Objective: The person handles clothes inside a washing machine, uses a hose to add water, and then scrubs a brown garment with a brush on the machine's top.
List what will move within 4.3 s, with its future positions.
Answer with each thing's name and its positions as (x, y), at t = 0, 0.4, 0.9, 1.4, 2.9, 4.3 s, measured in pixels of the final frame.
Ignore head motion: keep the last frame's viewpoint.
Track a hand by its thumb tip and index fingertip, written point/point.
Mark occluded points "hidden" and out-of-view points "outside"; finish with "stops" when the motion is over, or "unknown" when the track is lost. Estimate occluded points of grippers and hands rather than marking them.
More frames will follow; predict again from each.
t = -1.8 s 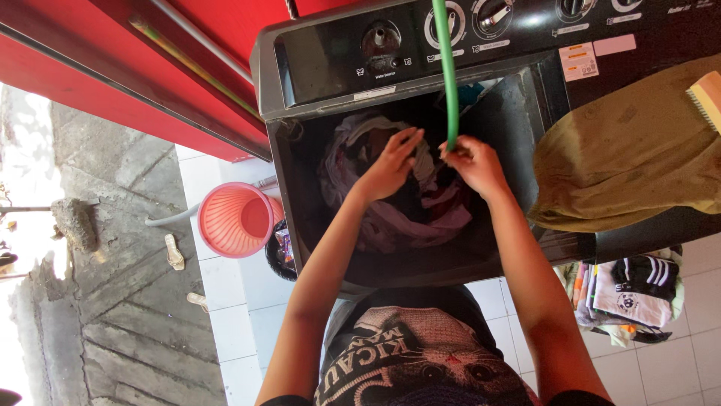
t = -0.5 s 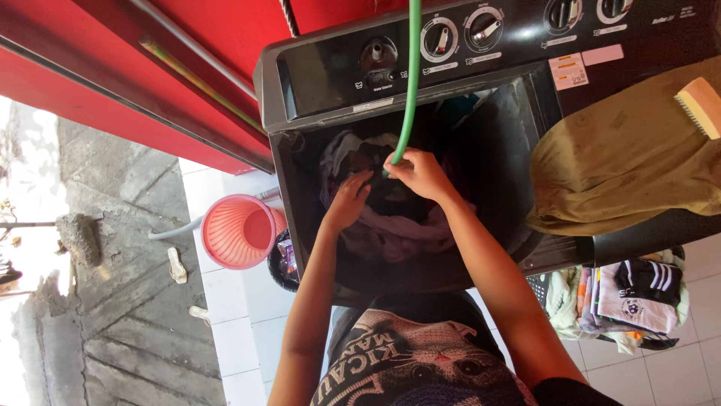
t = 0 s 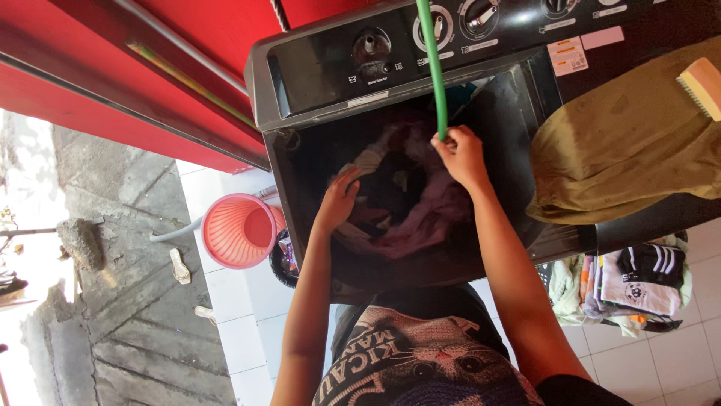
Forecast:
green water hose: (435, 63) (415, 68) (450, 77) (402, 86) (413, 94) (400, 93)
right hand: (430, 144)/(433, 141) (406, 162)/(405, 157) (463, 163)/(463, 159) (375, 183)/(373, 180) (392, 176)/(392, 175) (371, 176)/(368, 174)

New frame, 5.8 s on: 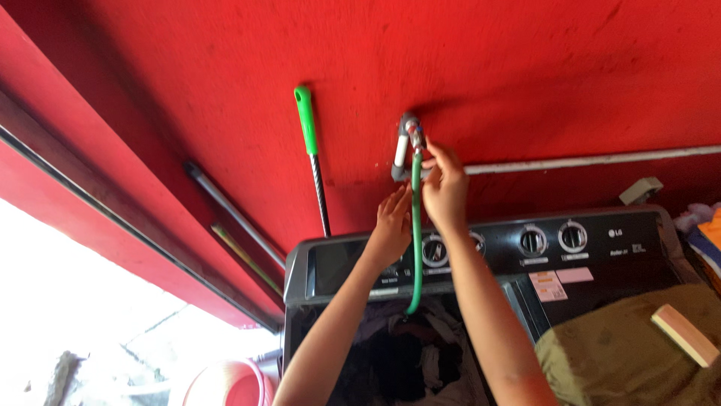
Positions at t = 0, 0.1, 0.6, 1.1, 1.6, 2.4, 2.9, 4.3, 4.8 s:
wooden scrub brush: (685, 335) (685, 335) (685, 335) (685, 335) (681, 334) (704, 339) (682, 352) (646, 301) (636, 323)
left hand: (404, 216)/(408, 187) (406, 220)/(411, 190) (404, 363)/(403, 333) (442, 402)/(443, 362) (602, 367)/(596, 333) (597, 368)/(591, 331) (606, 366)/(596, 332) stops
right hand: (434, 170)/(428, 139) (437, 174)/(430, 144) (442, 365)/(443, 348) (514, 393)/(528, 371) (703, 350)/(720, 333) outside outside (693, 319)/(692, 312) (703, 336)/(709, 316)

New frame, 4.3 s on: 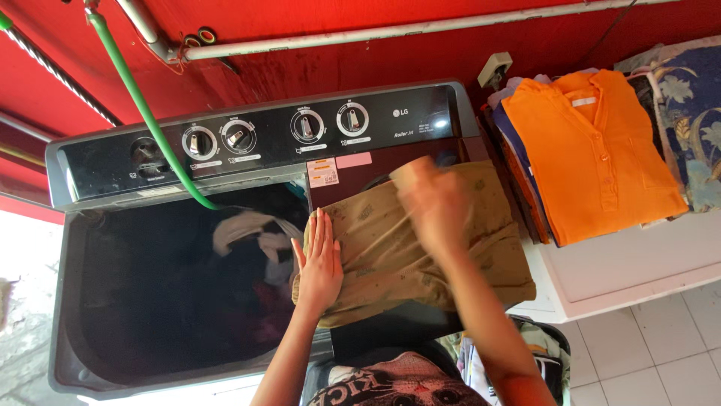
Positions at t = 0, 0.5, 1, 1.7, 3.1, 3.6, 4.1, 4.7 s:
olive-brown trousers: (411, 242) (411, 242) (411, 242) (411, 242) (411, 242) (411, 238) (426, 228) (434, 238)
wooden scrub brush: (413, 179) (387, 200) (373, 234) (400, 211) (493, 266) (468, 288) (539, 183) (392, 225)
left hand: (335, 244)/(324, 215) (337, 243)/(325, 213) (334, 240)/(322, 212) (331, 242)/(320, 213) (345, 268)/(343, 240) (336, 275)/(338, 269) (354, 197)/(356, 186) (359, 243)/(356, 216)
right hand: (417, 189)/(421, 182) (404, 202)/(411, 182) (378, 257)/(379, 235) (401, 221)/(404, 222) (501, 272)/(503, 259) (464, 299)/(468, 279) (526, 189)/(546, 179) (385, 242)/(390, 218)

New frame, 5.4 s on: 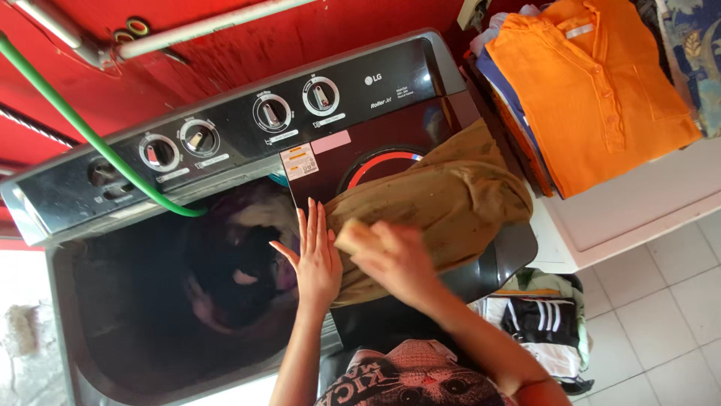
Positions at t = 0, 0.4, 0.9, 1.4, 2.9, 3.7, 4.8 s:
wooden scrub brush: (359, 240) (412, 185) (442, 164) (460, 160) (478, 136) (381, 238) (380, 261)
left hand: (330, 236)/(316, 205) (327, 233)/(313, 204) (327, 234)/(312, 206) (330, 234)/(312, 207) (350, 230)/(342, 199) (333, 229)/(323, 200) (331, 233)/(316, 204)
right hand: (361, 251)/(359, 222) (417, 200)/(425, 176) (441, 179)/(449, 153) (447, 168)/(457, 146) (466, 144)/(477, 123) (382, 259)/(390, 242) (401, 253)/(401, 236)

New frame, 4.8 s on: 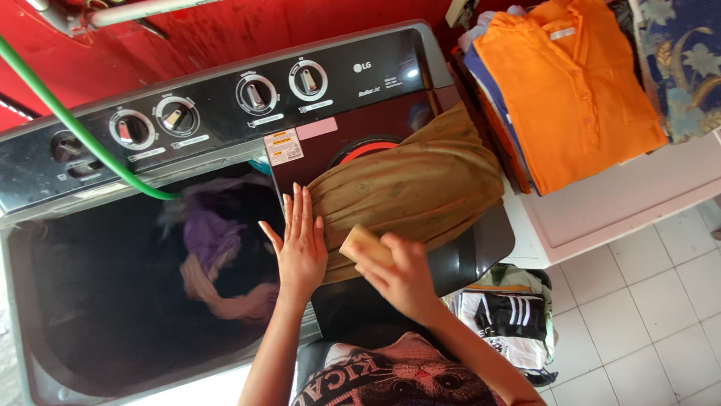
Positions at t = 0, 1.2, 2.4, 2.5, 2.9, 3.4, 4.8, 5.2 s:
wooden scrub brush: (367, 248) (376, 209) (433, 148) (457, 140) (422, 154) (372, 192) (363, 182) (369, 206)
right hand: (389, 240)/(389, 222) (375, 228)/(390, 209) (423, 160)/(437, 148) (446, 150)/(451, 126) (413, 168)/(427, 150) (371, 215)/(385, 196) (366, 204)/(362, 181) (373, 229)/(368, 207)

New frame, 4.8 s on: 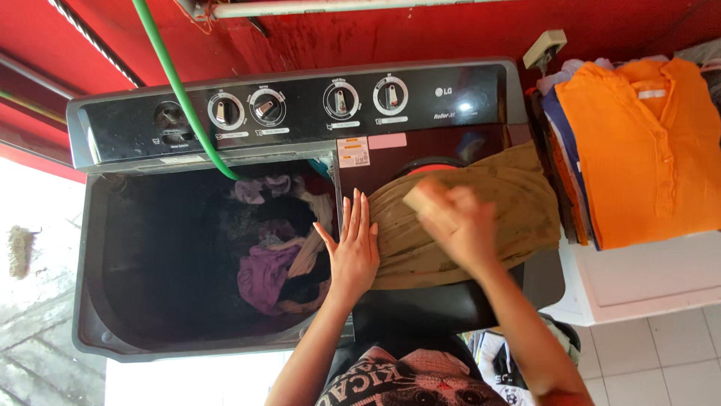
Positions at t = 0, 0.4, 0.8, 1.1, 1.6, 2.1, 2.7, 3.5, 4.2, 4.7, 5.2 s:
olive-brown trousers: (460, 223) (460, 223) (456, 224) (457, 221) (466, 236) (493, 266) (523, 270) (466, 245) (476, 219) stops
wooden scrub brush: (426, 197) (427, 222) (485, 237) (458, 275) (535, 265) (678, 350) (717, 236) (497, 179) (405, 221) (402, 227) (407, 216)
left hand: (371, 226)/(361, 197) (373, 229)/(363, 200) (370, 231)/(362, 209) (370, 206)/(362, 193) (381, 236)/(375, 221) (365, 299)/(375, 288) (400, 311)/(396, 283) (408, 277)/(375, 232) (379, 240)/(354, 213) stops
right hand: (423, 219)/(425, 197) (425, 244)/(426, 222) (481, 252)/(499, 225) (446, 294)/(459, 257) (513, 286)/(534, 257) (677, 386)/(701, 328) (708, 261)/(694, 214) (489, 184)/(502, 165) (402, 243)/(391, 221) (403, 236)/(397, 212) (403, 235)/(400, 210)

